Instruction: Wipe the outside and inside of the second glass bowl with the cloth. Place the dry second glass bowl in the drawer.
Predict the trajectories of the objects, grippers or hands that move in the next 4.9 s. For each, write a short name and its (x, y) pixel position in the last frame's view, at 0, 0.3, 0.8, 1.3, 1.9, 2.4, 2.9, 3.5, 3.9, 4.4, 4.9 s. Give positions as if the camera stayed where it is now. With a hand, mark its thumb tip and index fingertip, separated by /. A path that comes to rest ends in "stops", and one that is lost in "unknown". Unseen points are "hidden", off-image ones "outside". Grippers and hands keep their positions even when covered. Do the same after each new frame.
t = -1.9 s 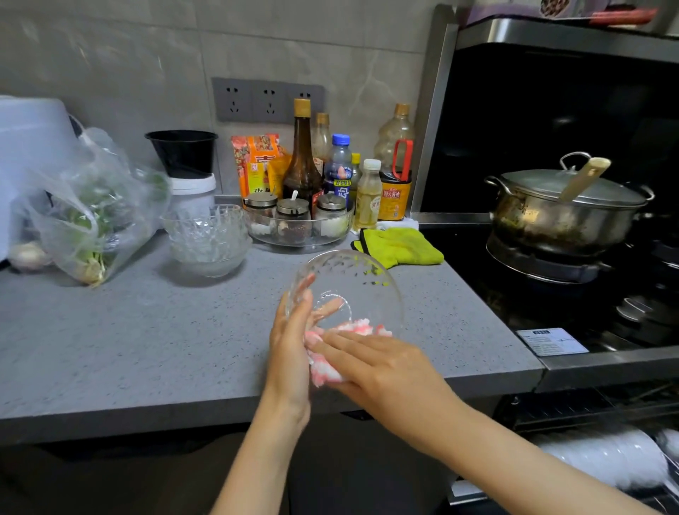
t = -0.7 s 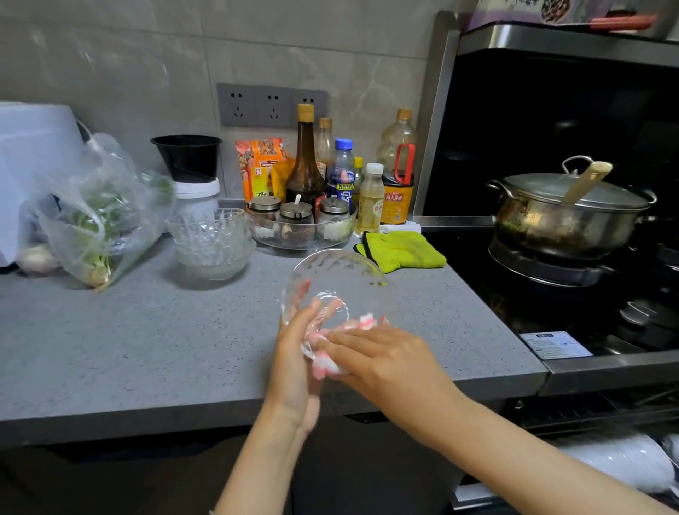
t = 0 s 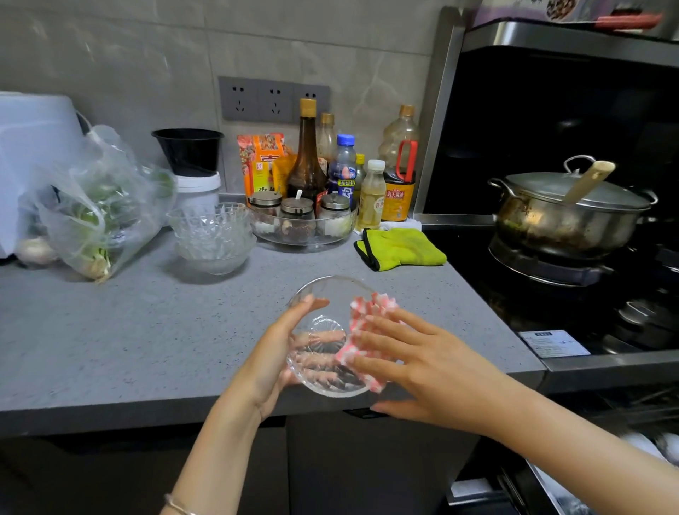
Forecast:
patterned clear glass bowl: (337, 336) (363, 335) (365, 316) (353, 293) (354, 261) (332, 267) (340, 259) (357, 251) (345, 262) (368, 290) (622, 423)
pink and white striped cloth: (366, 338) (347, 345) (349, 321) (353, 310) (393, 275) (417, 264) (361, 258) (368, 246) (420, 273) (443, 340) (446, 340)
left hand: (318, 298)/(336, 299) (334, 301)/(362, 307) (328, 288)/(367, 294) (293, 264)/(346, 269) (304, 246)/(345, 242) (281, 240)/(305, 246) (305, 236)/(346, 237) (321, 232)/(360, 230) (314, 242)/(331, 245) (339, 270)/(355, 274) (573, 383)/(594, 403)
right hand: (369, 400)/(348, 352) (328, 431)/(316, 346) (325, 380)/(328, 316) (337, 337)/(340, 323) (376, 253)/(371, 240) (403, 253)/(402, 239) (349, 296)/(340, 247) (365, 278)/(355, 234) (420, 286)/(414, 256) (447, 349)/(441, 317) outside/(619, 403)

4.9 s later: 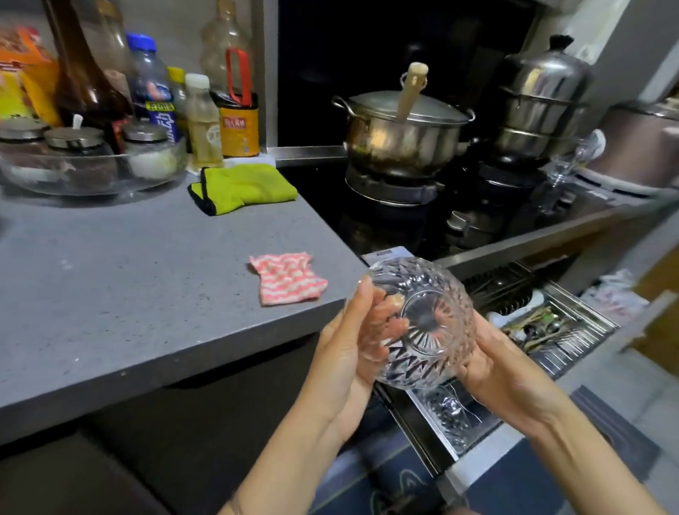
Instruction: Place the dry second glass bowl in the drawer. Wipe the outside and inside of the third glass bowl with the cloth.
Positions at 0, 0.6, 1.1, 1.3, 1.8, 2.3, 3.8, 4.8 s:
patterned clear glass bowl: (414, 323) (509, 329) (480, 370) (474, 388) (462, 401) (456, 406) (451, 405) hidden
pink and white striped cloth: (287, 278) (287, 278) hidden hidden hidden hidden (291, 278) (149, 220)
left hand: (377, 294)/(396, 309) (463, 372)/(440, 348) (453, 406)/(419, 376) (452, 403)/(418, 381) (453, 405)/(424, 389) (453, 404)/(427, 387) (284, 285)/(284, 269) (69, 163)/(87, 177)
right hand: (482, 349)/(427, 302) (523, 328)/(508, 304) (480, 357)/(472, 350) (473, 369)/(465, 366) (451, 379)/(448, 387) (448, 391)/(450, 393) (327, 287)/(320, 262) (146, 181)/(155, 190)

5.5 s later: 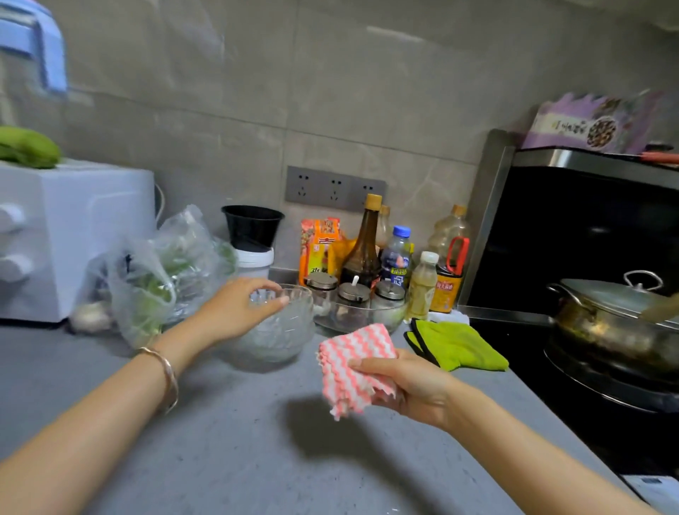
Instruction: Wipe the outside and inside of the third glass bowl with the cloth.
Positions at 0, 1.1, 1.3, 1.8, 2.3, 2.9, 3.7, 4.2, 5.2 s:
patterned clear glass bowl: (272, 316) (370, 304) (417, 346) (458, 422) (457, 436) (471, 463) (469, 463) (475, 477) (472, 473)
pink and white striped cloth: (356, 367) (445, 385) (513, 377) (545, 402) (552, 440) (584, 460) (561, 475) (599, 482) (564, 506)
left hand: (286, 300)/(283, 289) (390, 298)/(376, 314) (458, 326)/(430, 351) (469, 374)/(498, 432) (485, 399)/(521, 474) (543, 424)/(476, 481) (512, 426)/outside (523, 414)/outside (511, 417)/outside
right hand: (348, 369)/(343, 362) (436, 381)/(429, 376) (508, 352)/(483, 360) (548, 387)/(519, 347) (541, 369)/(505, 353) (564, 376)/(537, 434) (584, 424)/(527, 373) (581, 385)/(536, 442) (609, 469)/(543, 393)

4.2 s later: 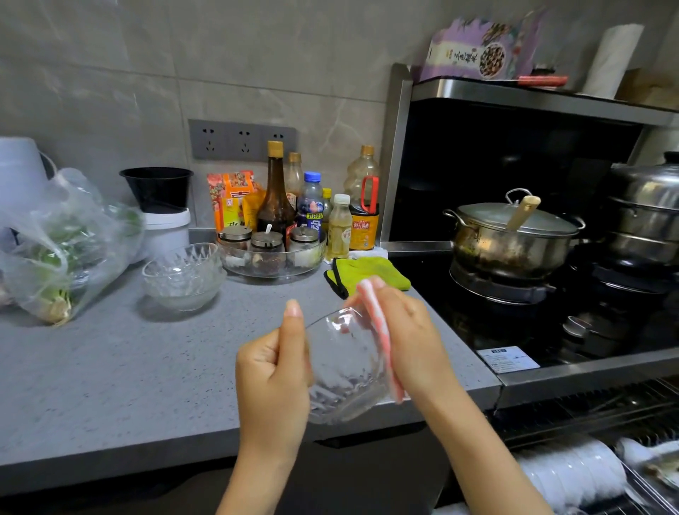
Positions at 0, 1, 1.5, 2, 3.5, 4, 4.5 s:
patterned clear glass bowl: (342, 365) (338, 366) (334, 371) (347, 373) (335, 369) (353, 374) (344, 362)
pink and white striped cloth: (380, 338) (334, 353) (330, 347) (399, 351) (372, 345) (384, 342) (333, 337)
left hand: (301, 294)/(296, 378) (300, 299)/(327, 375) (299, 306)/(324, 381) (290, 306)/(292, 376) (282, 296)/(284, 380) (337, 280)/(337, 364) (316, 288)/(339, 361)
right hand: (366, 270)/(347, 321) (357, 320)/(336, 281) (344, 314)/(326, 277) (387, 298)/(363, 328) (371, 285)/(349, 331) (374, 281)/(404, 355) (352, 305)/(334, 271)

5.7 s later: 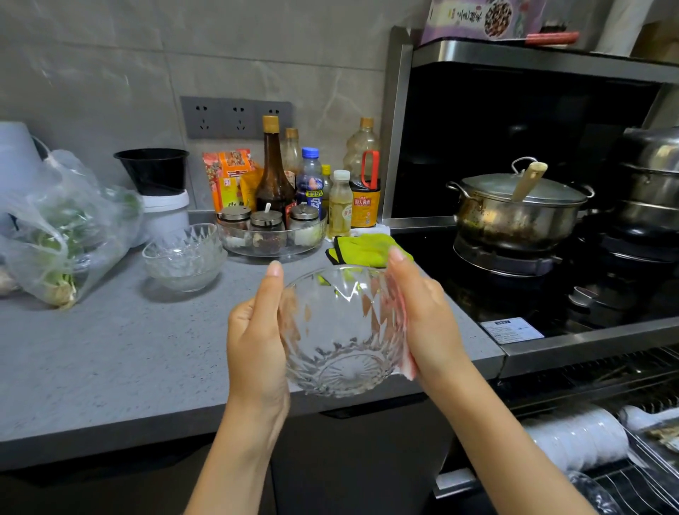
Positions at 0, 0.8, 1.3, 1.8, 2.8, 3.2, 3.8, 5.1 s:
patterned clear glass bowl: (341, 331) (343, 328) (335, 330) (347, 340) (340, 335) (339, 343) (357, 335) (335, 337)
pink and white striped cloth: (403, 329) (369, 328) (351, 308) (404, 327) (375, 328) (364, 322) (408, 327) (326, 384)
left hand: (284, 257)/(311, 310) (299, 257)/(310, 328) (287, 267)/(309, 338) (277, 278)/(294, 340) (287, 277)/(300, 345) (293, 277)/(305, 352) (306, 275)/(326, 283) (292, 316)/(307, 299)
right hand: (381, 244)/(369, 295) (371, 285)/(352, 243) (352, 289)/(339, 244) (395, 253)/(394, 327) (378, 265)/(346, 248) (366, 261)/(328, 270) (431, 262)/(418, 330) (320, 404)/(302, 367)

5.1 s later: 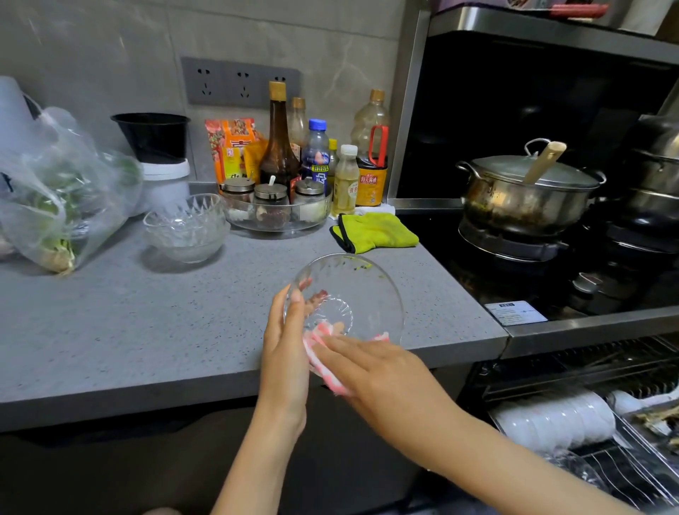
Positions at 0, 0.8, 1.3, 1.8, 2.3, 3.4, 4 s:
patterned clear glass bowl: (346, 310) (339, 302) (336, 300) (339, 289) (350, 290) (343, 304) (356, 342)
pink and white striped cloth: (333, 357) (333, 348) (337, 334) (336, 331) (331, 342) (345, 338) (372, 340)
left hand: (303, 287)/(317, 271) (297, 279)/(315, 261) (292, 269)/(310, 248) (325, 271)/(329, 256) (337, 288)/(333, 265) (305, 273)/(320, 251) (338, 288)/(357, 287)
right hand: (327, 376)/(309, 339) (323, 346)/(313, 338) (341, 351)/(324, 326) (334, 347)/(318, 326) (318, 353)/(312, 325) (353, 348)/(336, 328) (392, 350)/(359, 314)

